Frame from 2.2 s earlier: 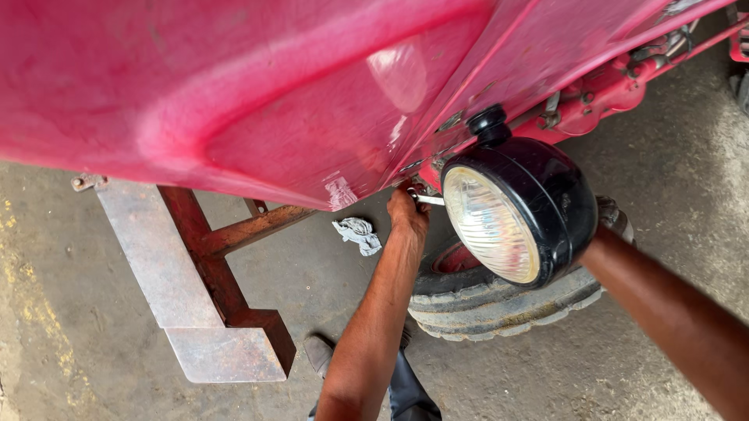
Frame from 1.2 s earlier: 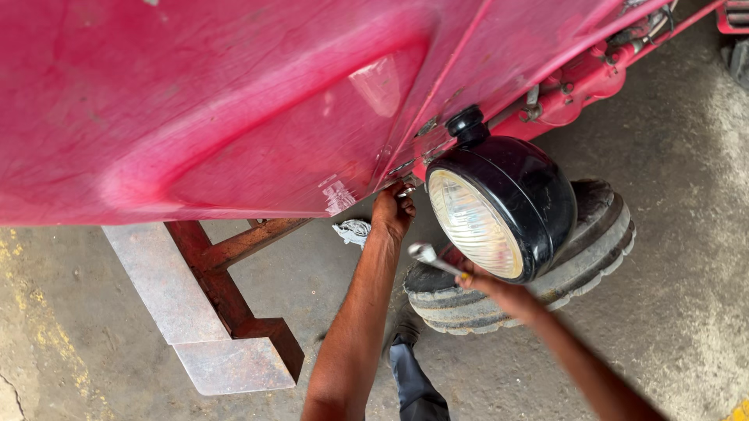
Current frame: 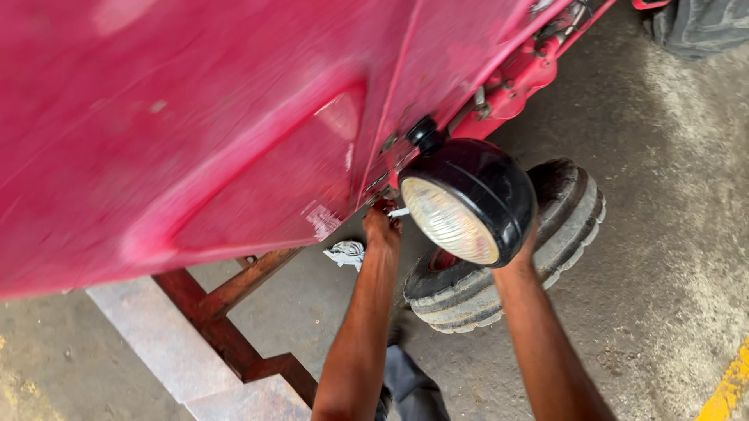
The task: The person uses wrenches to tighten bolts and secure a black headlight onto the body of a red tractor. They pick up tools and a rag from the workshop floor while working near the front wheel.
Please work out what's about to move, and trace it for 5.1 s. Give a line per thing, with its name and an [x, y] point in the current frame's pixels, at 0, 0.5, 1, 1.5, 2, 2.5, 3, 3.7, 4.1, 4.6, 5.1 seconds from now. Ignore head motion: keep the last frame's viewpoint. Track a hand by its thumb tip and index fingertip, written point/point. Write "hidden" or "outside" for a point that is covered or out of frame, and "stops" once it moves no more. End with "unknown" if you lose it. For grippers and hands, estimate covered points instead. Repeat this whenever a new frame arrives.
long ring spanner: [403, 212] hidden hidden hidden hidden [395, 194] [396, 203] [401, 204] [393, 198] [391, 186] [389, 188]
left hand: [383, 201]/[387, 201] [389, 193]/[406, 183] [384, 207]/[382, 208] [376, 217]/[380, 222] [388, 188]/[405, 179] [389, 191]/[386, 192] [385, 187]/[389, 189] [390, 195]/[390, 191] [386, 200]/[388, 194] [394, 197]/[392, 196] [391, 193]/[394, 192]
right hand: [512, 185]/[494, 184] [527, 197]/[510, 192] [503, 240]/[492, 224] [511, 252]/[510, 232] [516, 157]/[521, 156] [522, 191]/[514, 177] [508, 248]/[503, 227] [492, 249]/[487, 242] [504, 200]/[500, 188] [498, 197]/[501, 177] [517, 195]/[506, 184]

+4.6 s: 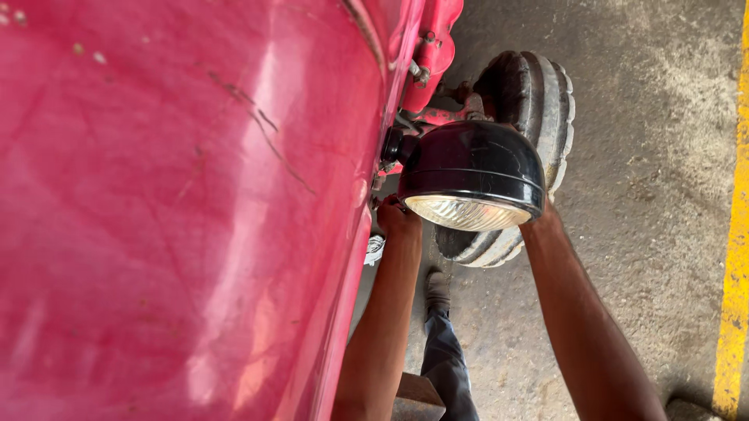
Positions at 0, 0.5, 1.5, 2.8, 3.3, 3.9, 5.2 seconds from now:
long ring spanner: [404, 206] [399, 204] [437, 300] [419, 316] [427, 301] [434, 299] [426, 292]
short open-end wrench: hidden hidden [385, 230] [381, 214] [380, 224] [379, 215] [390, 224]
left hand: [394, 193]/[392, 194] [389, 191]/[391, 189] [382, 236]/[391, 232] [381, 224]/[380, 215] [385, 229]/[388, 225] [386, 219]/[385, 221] [393, 222]/[394, 220]
right hand: [504, 160]/[493, 139] [515, 142]/[497, 137] [467, 320]/[447, 298] [435, 336]/[423, 317] [444, 319]/[436, 302] [443, 321]/[439, 300] [427, 308]/[425, 308]

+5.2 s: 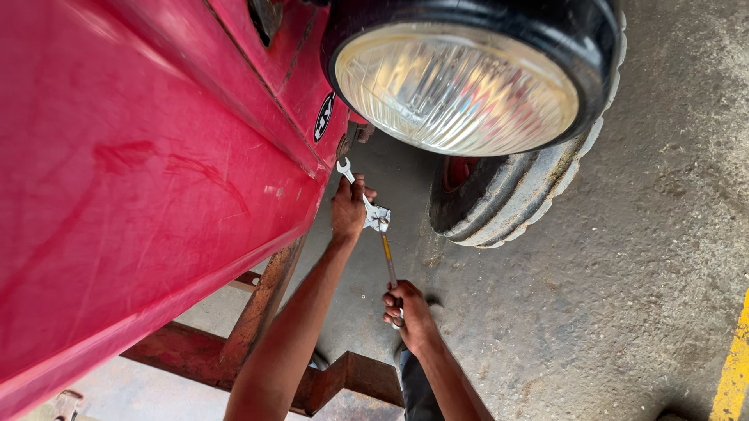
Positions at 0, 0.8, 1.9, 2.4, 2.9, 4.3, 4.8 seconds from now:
long ring spanner: [392, 271] [574, 199] [566, 18] [561, 1] [553, 7] [499, 21] [501, 3]
short open-end wrench: [356, 185] hidden [391, 122] [407, 103] hidden hidden hidden
left hand: [359, 182]/[362, 180] [405, 171]/[416, 169] [394, 119]/[396, 110] [389, 118]/[387, 115] [409, 125]/[395, 117] [405, 117]/[392, 109] [407, 113]/[395, 105]
right hand: [392, 292]/[390, 291] [596, 218]/[591, 230] outside/[586, 23] outside/[580, 8] outside/[573, 14] outside/[505, 16] outside

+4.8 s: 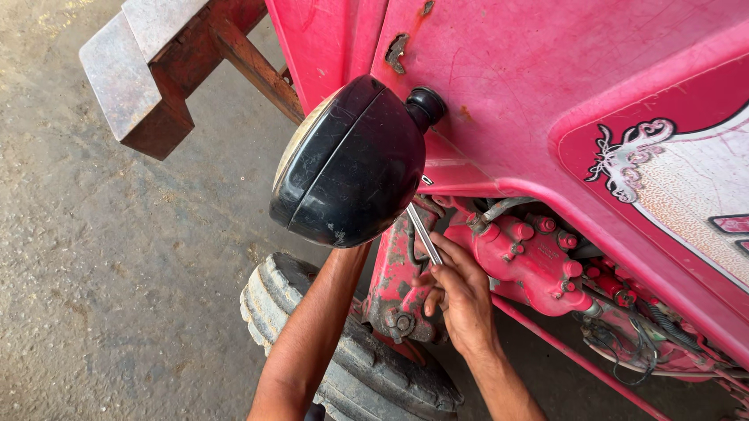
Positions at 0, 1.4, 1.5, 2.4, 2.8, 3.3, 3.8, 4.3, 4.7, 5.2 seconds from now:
long ring spanner: [421, 230] [441, 216] [445, 214] [439, 209] [446, 216] [452, 217] [448, 216] [436, 213] [424, 210] [416, 219]
right hand: [438, 267]/[434, 237] [462, 260]/[457, 242] [461, 249]/[459, 234] [485, 278]/[455, 252] [472, 263]/[463, 238] [481, 255]/[472, 238] [479, 252]/[472, 229] [476, 241]/[453, 230] [468, 232]/[445, 232] [474, 248]/[452, 247]

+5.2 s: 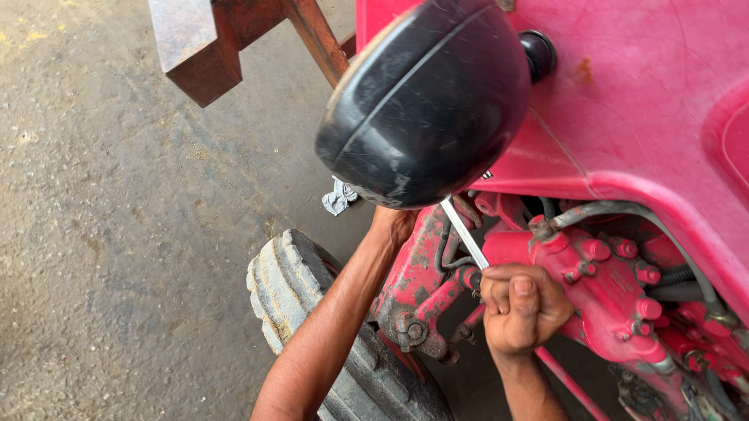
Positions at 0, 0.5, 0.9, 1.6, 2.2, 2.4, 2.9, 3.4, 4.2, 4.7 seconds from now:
long ring spanner: [465, 235] [463, 242] [469, 227] [462, 234] [464, 236] [469, 237] [473, 222] [476, 214] [491, 203] [494, 192]
left hand: [414, 170]/[420, 158] [419, 171]/[425, 161] [422, 163]/[429, 153] [423, 149]/[431, 142] [423, 150]/[431, 143] [423, 151]/[431, 144] [425, 149]/[434, 142] [427, 147]/[437, 140] [424, 154]/[436, 148] [416, 164]/[429, 158]
right hand: [526, 282]/[497, 275] [519, 282]/[492, 284] [516, 241]/[490, 247] [498, 286]/[473, 278] [529, 264]/[500, 263] [549, 266]/[511, 256] [539, 235]/[506, 238] [544, 217]/[507, 229] [551, 195]/[514, 214] [542, 172]/[505, 193]

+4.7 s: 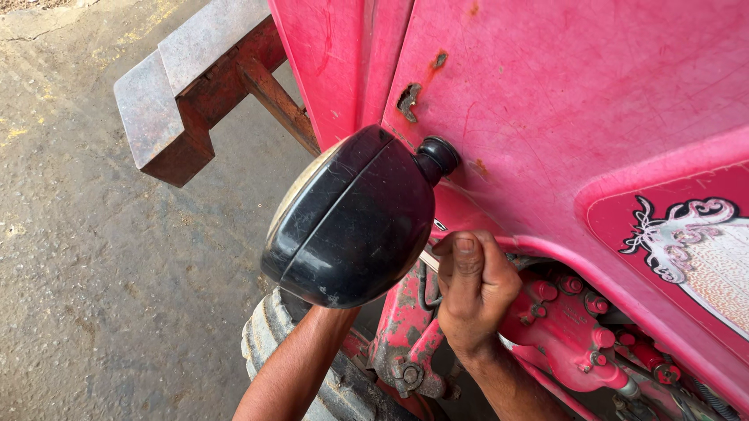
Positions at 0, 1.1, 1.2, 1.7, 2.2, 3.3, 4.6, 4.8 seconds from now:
long ring spanner: [431, 261] hidden hidden [449, 266] [372, 419] outside [253, 100] [257, 103]
short open-end wrench: hidden hidden hidden hidden hidden [338, 194] [382, 153] hidden
left hand: [378, 218]/[390, 209] [373, 229]/[386, 224] [372, 230]/[384, 225] [367, 215]/[379, 209] [318, 282]/[331, 277] [54, 119]/[106, 191] [341, 107]/[334, 128] [341, 113]/[333, 132]
right hand: [467, 238]/[443, 256] [493, 227]/[475, 164] [498, 229]/[485, 158] [497, 231]/[480, 214] outside [339, 194]/[339, 189] [373, 160]/[387, 161] [393, 137]/[389, 137]

